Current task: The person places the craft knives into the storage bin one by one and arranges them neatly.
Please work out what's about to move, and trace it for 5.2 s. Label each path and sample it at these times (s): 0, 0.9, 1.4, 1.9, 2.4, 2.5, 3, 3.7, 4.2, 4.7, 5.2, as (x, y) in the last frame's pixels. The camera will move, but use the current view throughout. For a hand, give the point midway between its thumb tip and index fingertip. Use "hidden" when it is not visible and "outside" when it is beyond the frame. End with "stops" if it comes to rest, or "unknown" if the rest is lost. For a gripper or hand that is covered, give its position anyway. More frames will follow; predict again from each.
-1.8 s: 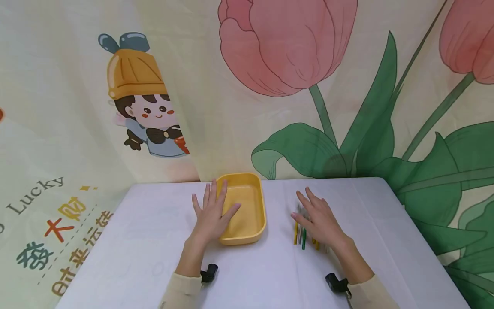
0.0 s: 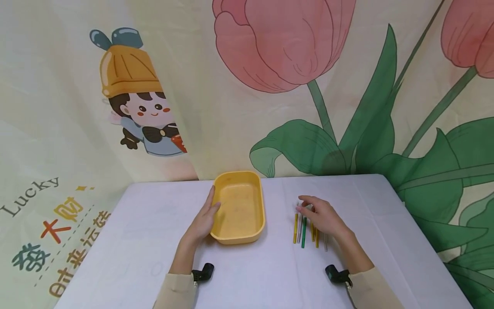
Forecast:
gold craft knife: (296, 225) (296, 225) (296, 225) (295, 225) (296, 225) (296, 224) (296, 222) (292, 212) (286, 204) (280, 202) (270, 200)
right hand: (283, 201) (280, 212) (277, 217) (276, 220) (279, 219) (279, 219) (276, 215) (273, 207) (268, 199) (263, 197) (254, 195)

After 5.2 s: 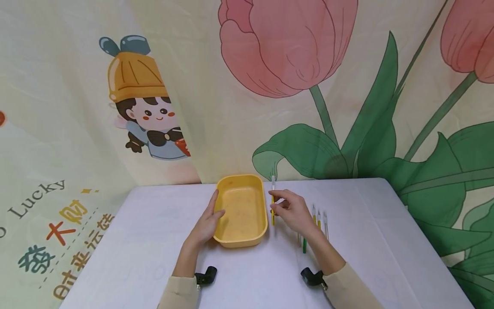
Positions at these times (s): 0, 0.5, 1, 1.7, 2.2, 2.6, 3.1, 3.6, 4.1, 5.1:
gold craft knife: (273, 203) (267, 206) (262, 207) (250, 208) (247, 211) (242, 210) (237, 211) (235, 213) (232, 216) (233, 220)
right hand: (257, 198) (251, 201) (246, 202) (235, 204) (231, 207) (226, 206) (221, 207) (219, 208) (217, 210) (217, 213)

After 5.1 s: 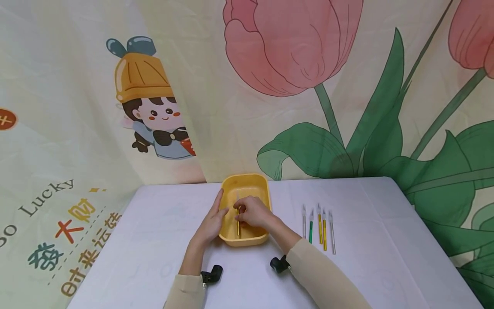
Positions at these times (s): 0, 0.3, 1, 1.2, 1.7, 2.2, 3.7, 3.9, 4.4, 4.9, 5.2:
right hand: (222, 212) (222, 213) (221, 214) (221, 215) (221, 216) (221, 214) (230, 203) (232, 202) (240, 198) (247, 196) (258, 191)

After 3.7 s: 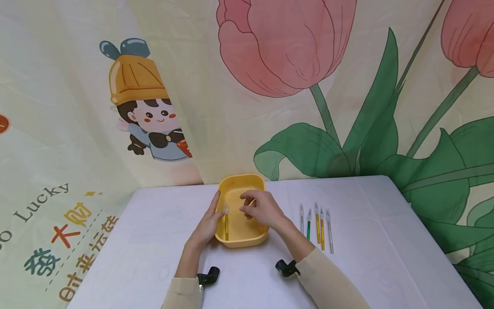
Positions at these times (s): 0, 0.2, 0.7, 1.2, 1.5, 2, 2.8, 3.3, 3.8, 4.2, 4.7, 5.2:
right hand: (228, 204) (229, 203) (238, 199) (244, 197) (255, 192) (271, 188) (294, 188) (299, 195) (309, 196) (311, 205) (313, 213) (311, 218)

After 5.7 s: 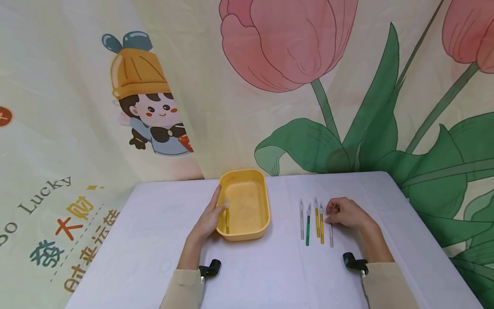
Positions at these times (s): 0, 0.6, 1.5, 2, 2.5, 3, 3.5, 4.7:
silver craft knife: (331, 227) (332, 228) (328, 213) (314, 196) (301, 191) (282, 197) (277, 198) (260, 203)
right hand: (311, 215) (312, 219) (309, 203) (298, 190) (285, 186) (266, 190) (260, 191) (245, 197)

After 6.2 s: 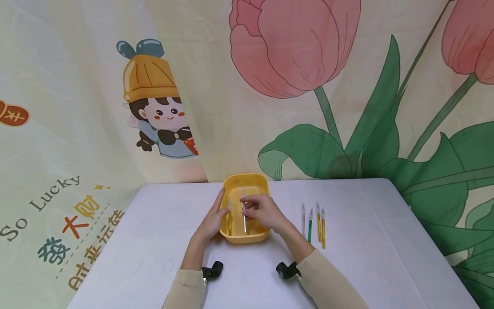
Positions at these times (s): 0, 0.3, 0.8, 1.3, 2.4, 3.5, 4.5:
silver craft knife: (245, 211) (243, 213) (240, 215) (238, 217) (237, 218) stops
right hand: (229, 206) (227, 207) (224, 209) (222, 210) (220, 213) (221, 214) (227, 207)

